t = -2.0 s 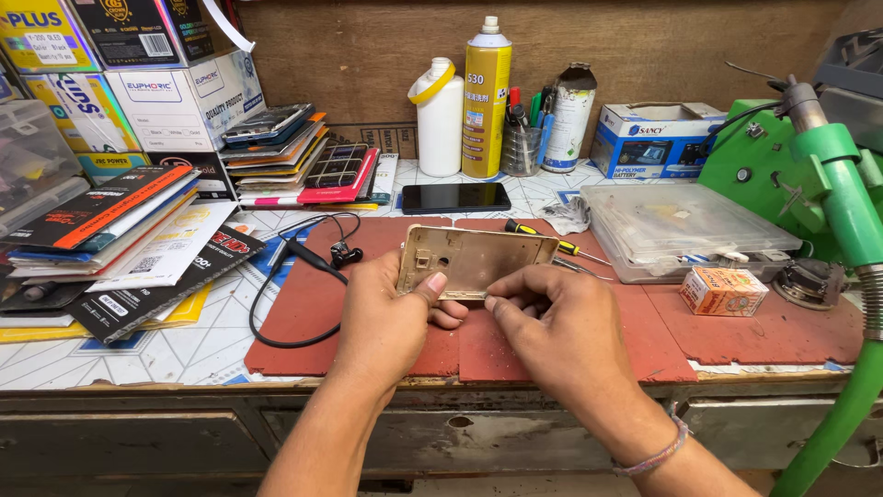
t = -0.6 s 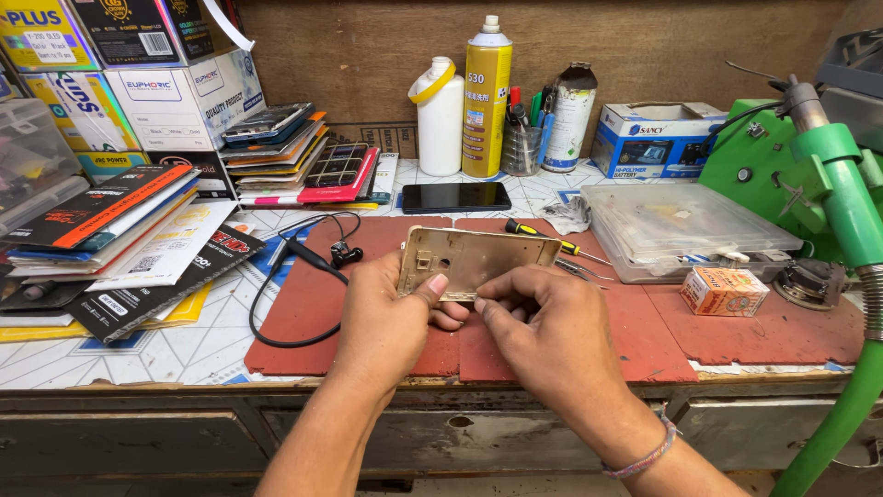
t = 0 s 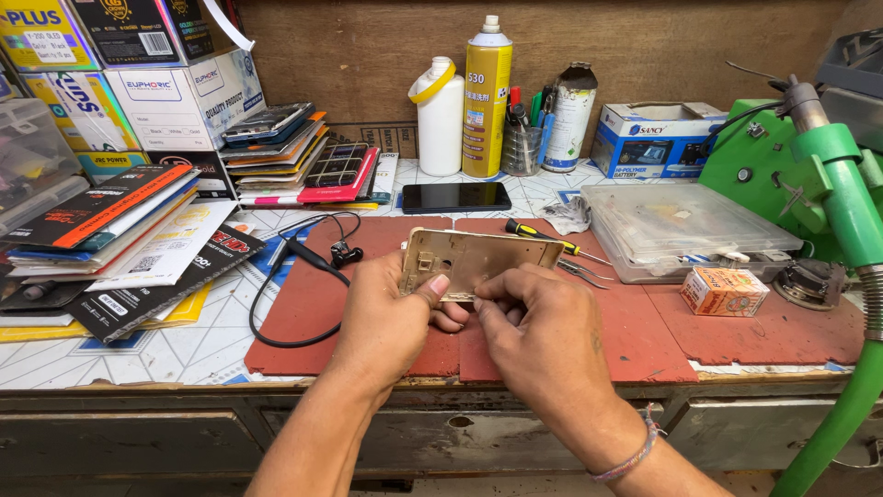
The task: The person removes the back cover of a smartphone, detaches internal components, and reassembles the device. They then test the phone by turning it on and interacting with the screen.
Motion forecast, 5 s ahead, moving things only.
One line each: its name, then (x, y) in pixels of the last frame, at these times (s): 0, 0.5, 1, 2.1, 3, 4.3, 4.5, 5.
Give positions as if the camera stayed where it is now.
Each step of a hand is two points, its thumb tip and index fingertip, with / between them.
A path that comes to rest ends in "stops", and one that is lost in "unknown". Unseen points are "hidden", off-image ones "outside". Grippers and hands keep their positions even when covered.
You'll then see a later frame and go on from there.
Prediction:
gold phone back cover: (479, 265) (476, 262) (476, 256) (462, 257) (473, 288) stops
left hand: (446, 276)/(457, 275) (443, 273)/(451, 274) (443, 270)/(451, 267) (414, 262)/(421, 252) (422, 264)/(420, 244) (430, 263)/(440, 261) (429, 264)/(439, 259) (429, 264)/(420, 242)
right hand: (487, 302)/(486, 292) (473, 306)/(475, 298) (477, 303)/(479, 298) (566, 275)/(577, 268) (573, 272)/(577, 269) (517, 284)/(510, 278) (515, 286)/(506, 275) (515, 278)/(508, 271)

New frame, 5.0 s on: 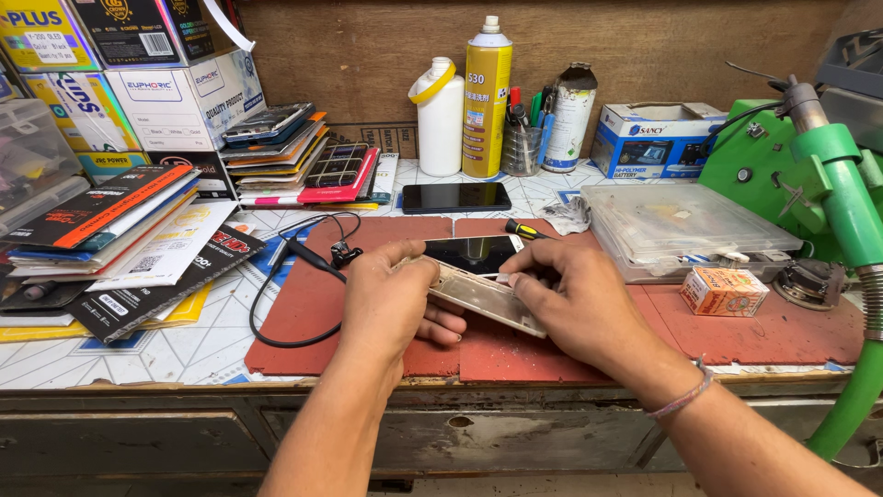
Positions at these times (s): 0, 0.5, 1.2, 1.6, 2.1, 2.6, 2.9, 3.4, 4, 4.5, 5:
left hand: (431, 266)/(421, 244) (431, 281)/(427, 232) (438, 282)/(434, 236) (443, 286)/(442, 242) (438, 282)/(429, 239) (438, 281)/(427, 238) (436, 284)/(428, 241) stops
right hand: (516, 280)/(509, 273) (516, 279)/(513, 270) (520, 282)/(529, 275) (537, 261)/(544, 259) (556, 240)/(562, 244) (538, 265)/(536, 254) (532, 274)/(530, 264) (523, 285)/(524, 273) (520, 282)/(517, 281) (515, 279)/(512, 267) (510, 286)/(507, 275)

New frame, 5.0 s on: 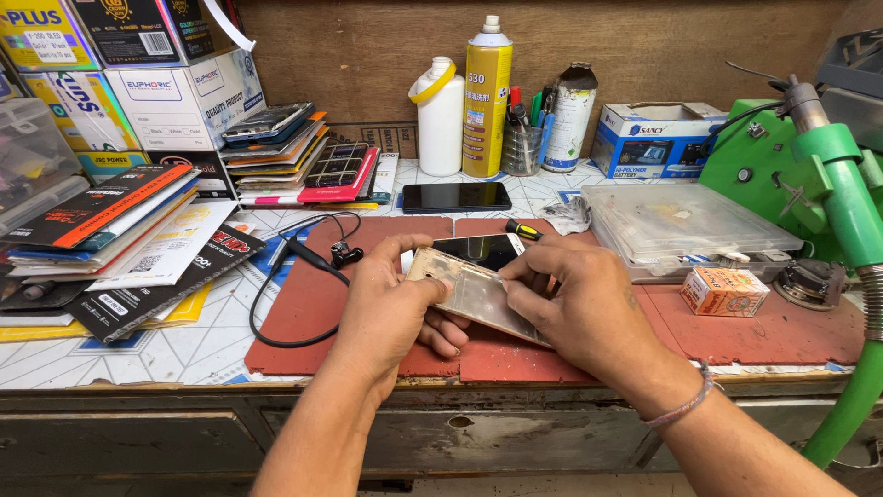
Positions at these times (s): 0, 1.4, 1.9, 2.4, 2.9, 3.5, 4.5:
gold phone back cover: (480, 297) (576, 229) (575, 237) (622, 212) (611, 218) (573, 216) (549, 234)
white smartphone with exposed battery: (466, 254) (466, 254) (474, 253) (485, 216) (452, 220) (477, 249) (435, 295)
left hand: (440, 284)/(432, 245) (432, 236)/(375, 193) (456, 292)/(459, 210) (475, 239)/(456, 219) (416, 195)/(476, 196) (454, 230)/(461, 217) (419, 275)/(393, 260)
right hand: (511, 285)/(508, 275) (630, 229)/(635, 214) (626, 231)/(635, 214) (677, 228)/(692, 216) (665, 226)/(676, 213) (614, 229)/(634, 227) (593, 246)/(616, 235)

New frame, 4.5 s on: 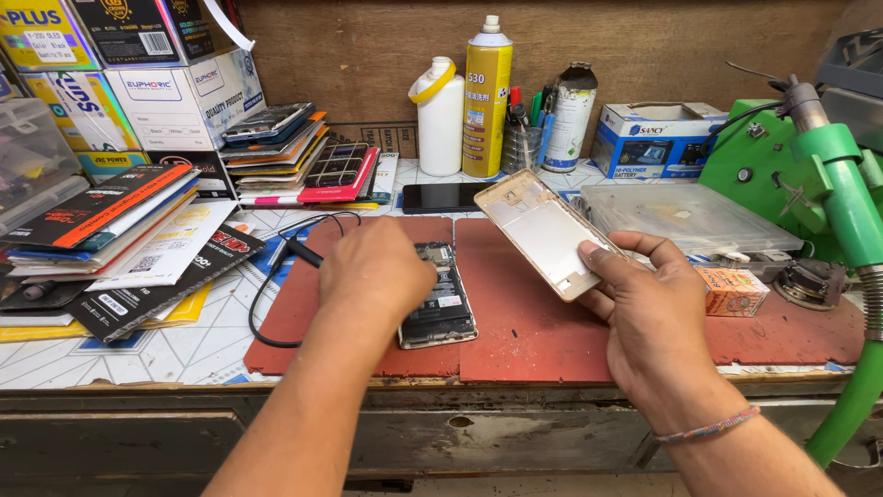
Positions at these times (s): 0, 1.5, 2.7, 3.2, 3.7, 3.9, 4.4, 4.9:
gold phone back cover: (548, 233) (550, 233) (545, 247) (546, 247) (544, 250) (542, 251) (537, 257) (530, 261)
left hand: (418, 274)/(392, 259) (498, 285)/(491, 276) (528, 209)/(529, 196) (525, 200)/(536, 203) (523, 212)/(538, 212) (523, 211)/(534, 215) (524, 216)/(535, 217) (525, 229)/(523, 220)
right hand: (592, 245)/(615, 234) (600, 245)/(613, 233) (587, 249)/(598, 234) (586, 248)/(597, 233) (584, 251)/(596, 234) (584, 251)/(594, 234) (584, 253)/(592, 234) (580, 253)/(587, 235)

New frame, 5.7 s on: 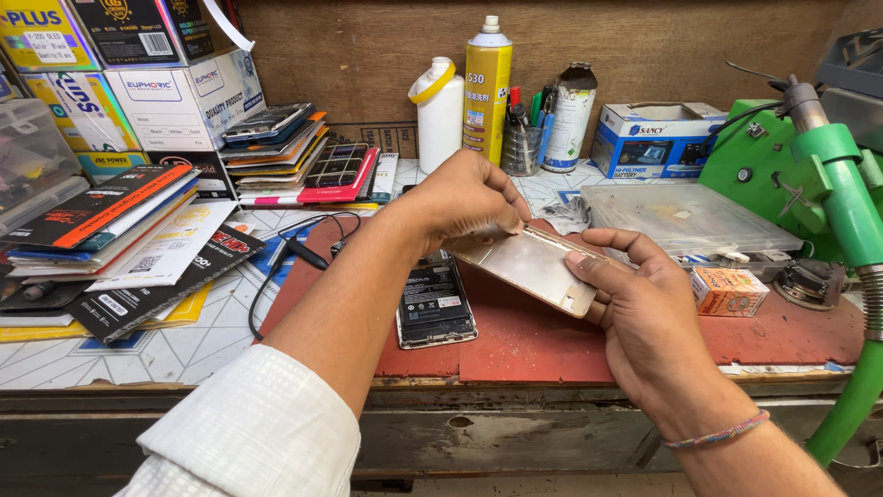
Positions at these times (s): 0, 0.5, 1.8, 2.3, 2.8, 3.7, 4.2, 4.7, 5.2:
gold phone back cover: (527, 264) (526, 265) (523, 269) (521, 273) (518, 278) (515, 287) stops
left hand: (514, 230)/(526, 219) (510, 238)/(516, 224) (505, 238)/(512, 228) (499, 244)/(502, 235) (491, 253)/(499, 242) (486, 262)/(489, 253) (484, 261)/(487, 250) (482, 270)/(485, 259) (487, 257)/(490, 248)

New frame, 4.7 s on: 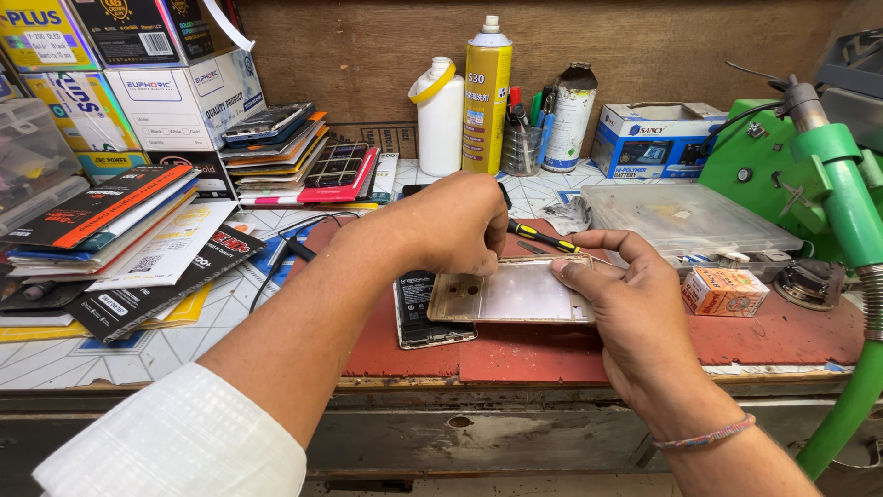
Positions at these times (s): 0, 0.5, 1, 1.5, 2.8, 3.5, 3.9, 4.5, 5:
right hand: (562, 262)/(573, 238) (562, 264)/(573, 239) (562, 263)/(573, 240) (562, 262)/(573, 239) (561, 263)/(574, 238) (565, 261)/(576, 236) (564, 262)/(575, 237) (562, 263)/(573, 238) (545, 263)/(551, 247)

